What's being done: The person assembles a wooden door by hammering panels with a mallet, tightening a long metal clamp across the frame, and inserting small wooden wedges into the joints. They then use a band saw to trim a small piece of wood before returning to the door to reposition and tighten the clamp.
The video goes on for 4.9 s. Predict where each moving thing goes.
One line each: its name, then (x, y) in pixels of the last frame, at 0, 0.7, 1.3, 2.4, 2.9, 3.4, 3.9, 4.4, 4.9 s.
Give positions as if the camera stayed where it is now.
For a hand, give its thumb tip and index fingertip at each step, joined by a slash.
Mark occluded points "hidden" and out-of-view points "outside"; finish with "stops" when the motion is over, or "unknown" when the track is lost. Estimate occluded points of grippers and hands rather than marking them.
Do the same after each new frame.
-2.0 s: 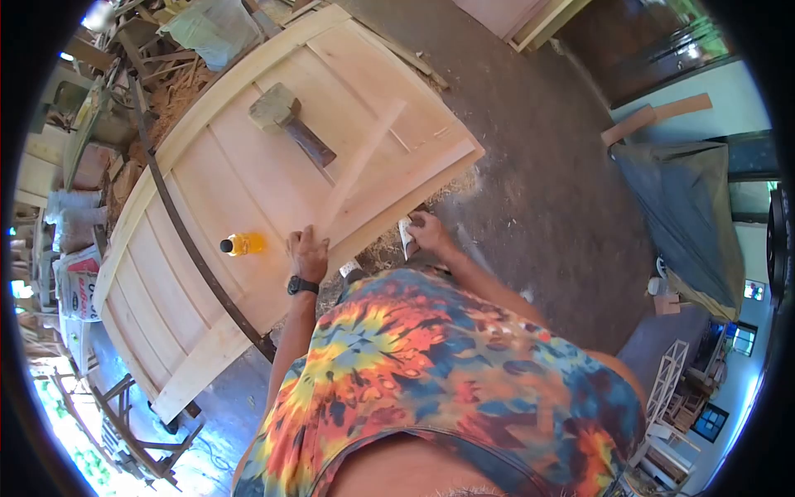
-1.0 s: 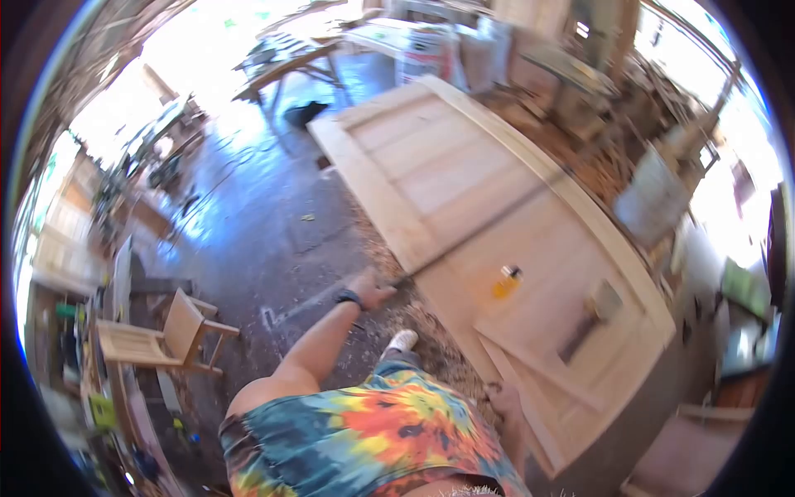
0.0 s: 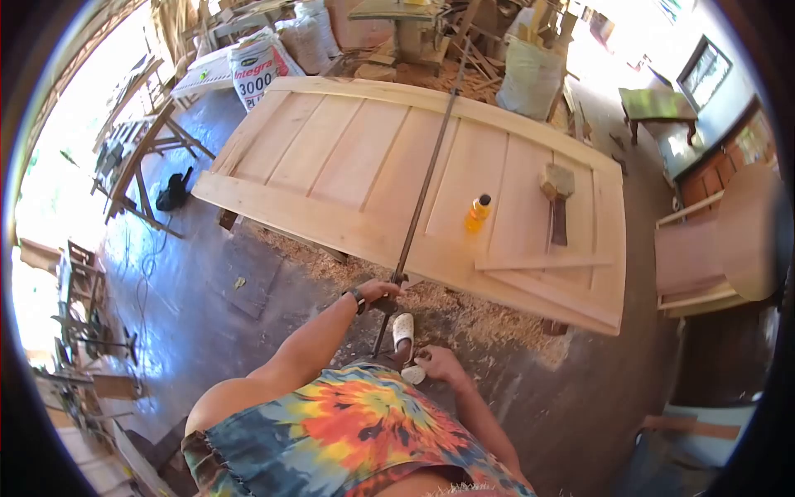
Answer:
long metal bar clamp: (431, 174) (453, 182) (453, 152) (567, 268) (612, 270) (623, 249) (620, 245) (621, 250) (617, 251)
left hand: (400, 293)/(397, 296) (460, 283)/(450, 279) (465, 162)/(459, 166) (596, 256)/(590, 255) (627, 272)/(624, 270) (636, 243)/(633, 241) (629, 242)/(625, 240) (627, 248)/(623, 246) (622, 249)/(618, 246)
right hand: (415, 360)/(421, 352) (425, 345)/(432, 346) (426, 332)/(430, 344) (516, 453)/(521, 454) (561, 439)/(563, 441) (597, 392)/(600, 394) (601, 376)/(601, 383) (602, 381)/(602, 387) (597, 382)/(598, 387)

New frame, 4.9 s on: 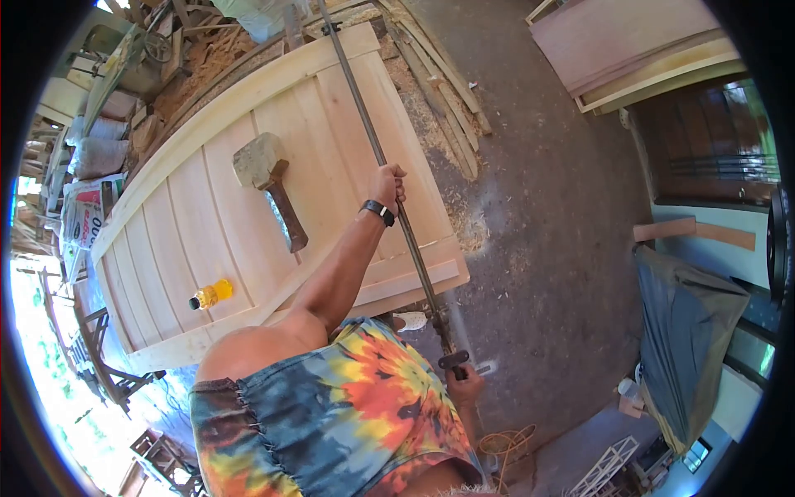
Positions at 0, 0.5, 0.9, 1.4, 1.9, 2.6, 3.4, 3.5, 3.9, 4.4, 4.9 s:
long metal bar clamp: (390, 186) (390, 188) (390, 189) (394, 194) (404, 220) (411, 265) (398, 232) (394, 224) (390, 210) (388, 205) (399, 230)
thin pale wooden strip: (291, 287) (291, 287) (291, 287) (291, 287) (291, 287) (291, 287) (291, 287) (291, 287) (307, 256) (281, 271) (274, 280)
thin pale wooden strip: (388, 287) (388, 287) (388, 287) (388, 287) (388, 287) (343, 291) (322, 306) (307, 316) stops
left hand: (401, 171)/(390, 175) (401, 173)/(391, 176) (400, 173)/(389, 177) (399, 171)/(390, 175) (397, 182)/(397, 188) (359, 302)/(353, 288) (361, 298)/(350, 282) (349, 296)/(338, 281) (311, 261)/(294, 244) (265, 291)/(257, 275) (373, 274)/(393, 259)
right hand: (451, 368)/(458, 369) (448, 364)/(455, 364) (446, 363)/(453, 363) (447, 362)/(454, 363) (451, 363)/(459, 370) (444, 361)/(451, 359) (442, 362)/(450, 356) (442, 361)/(448, 354) (444, 362)/(451, 356) (440, 357)/(445, 352) (441, 356)/(446, 351)

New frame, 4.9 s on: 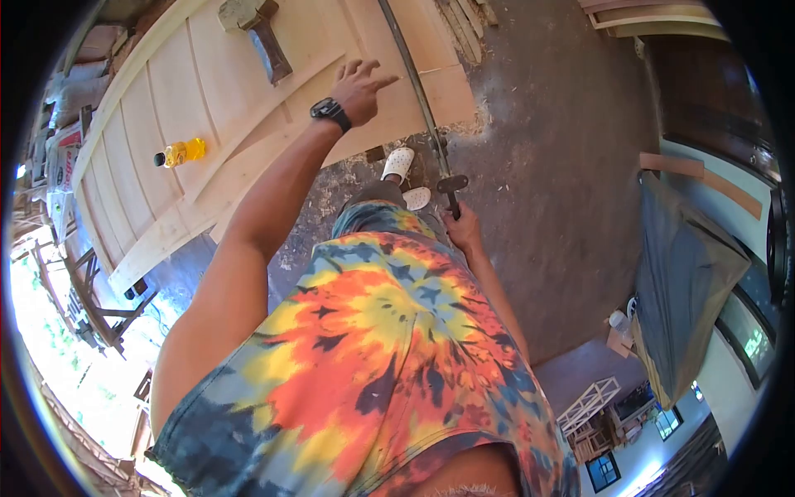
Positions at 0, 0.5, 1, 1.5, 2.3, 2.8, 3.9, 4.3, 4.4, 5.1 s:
long metal bar clamp: (401, 47) (396, 45) outside stops
left hand: (368, 93)/(393, 77) (380, 105)/(402, 89) (380, 102)/(402, 88) (380, 103)/(400, 87) (395, 190)/(386, 166) (440, 89)/(428, 69) outside outside outside outside
right hand: (444, 213)/(451, 210) (447, 215)/(455, 204) (460, 114)/(448, 94) (453, 108)/(439, 92) (537, 245)/(538, 237) (558, 239)/(554, 238) outside outside outside unknown

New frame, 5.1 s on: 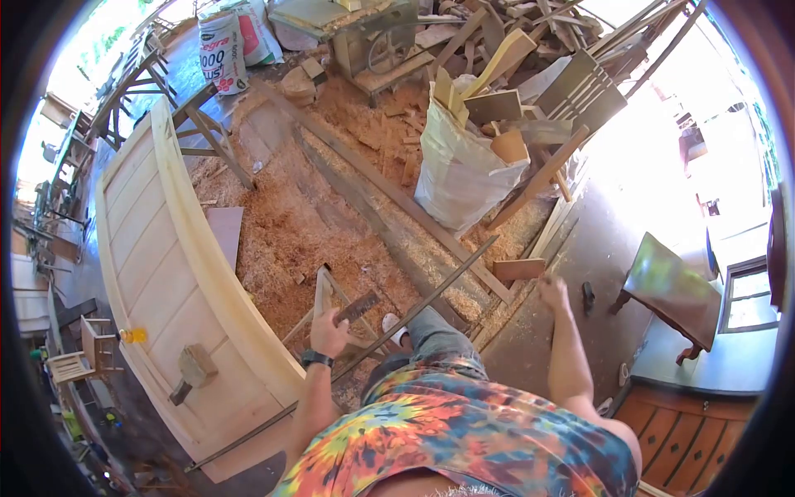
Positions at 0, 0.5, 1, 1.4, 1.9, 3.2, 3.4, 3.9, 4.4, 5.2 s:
left hand: (345, 322)/(336, 311) (393, 285)/(378, 275) (387, 278)/(377, 283) (386, 289)/(379, 288) (377, 285)/(373, 287) outside (483, 481)/(484, 481) (431, 493)/(428, 493) outside outside
right hand: (540, 282)/(542, 278) (515, 100)/(516, 93) (475, 76)/(476, 76) (406, 48)/(407, 45) (392, 119)/(391, 117) (348, 430)/(344, 426) (339, 460)/(336, 456) outside outside outside/(208, 496)

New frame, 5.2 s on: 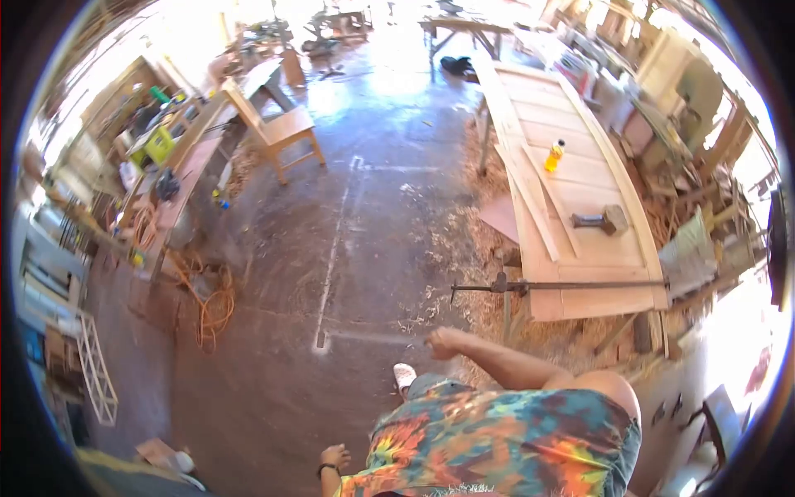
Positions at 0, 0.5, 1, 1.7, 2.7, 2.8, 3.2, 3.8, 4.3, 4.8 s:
left hand: (339, 445)/(342, 447) (285, 343)/(283, 347) (295, 159)/(295, 160) (329, 109)/(329, 112) (416, 58)/(415, 59) (428, 57)/(427, 58) (470, 56)/(470, 57) (533, 68)/(534, 69) (576, 82)/(576, 84) (633, 96)/(638, 99)
right hand: (434, 353)/(430, 346) (377, 255)/(382, 249) (369, 174)/(377, 176) (403, 76)/(408, 77) (464, 46)/(469, 50) (474, 56)/(478, 59) (488, 49)/(491, 54) (534, 61)/(535, 67) (576, 80)/(578, 85) (617, 104)/(619, 108)

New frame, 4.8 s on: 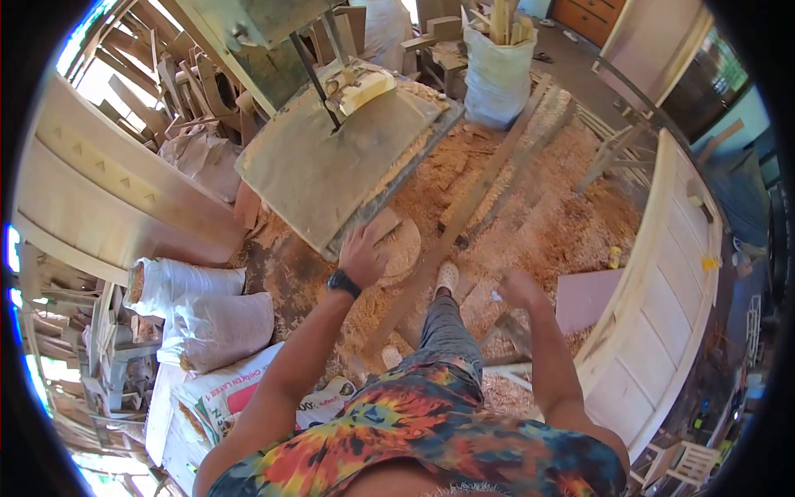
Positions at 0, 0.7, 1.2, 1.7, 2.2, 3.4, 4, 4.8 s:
small wooden block: hidden (372, 56) (391, 52) (503, 171) (496, 152) (468, 92) (464, 95) (469, 89)
left hand: (383, 251)/(373, 226) (395, 155)/(375, 150) (391, 157)/(376, 154) (396, 161)/(381, 161) (498, 156)/(489, 161) (464, 95)/(464, 93) (462, 100)/(460, 98) (468, 91)/(463, 94)
right hand: (497, 287)/(496, 272) (384, 58)/(382, 57) (396, 54)/(395, 54) (505, 176)/(504, 173) (501, 166)/(501, 163) (546, 146)/(541, 148) (539, 147)/(538, 150) (536, 144)/(532, 146)

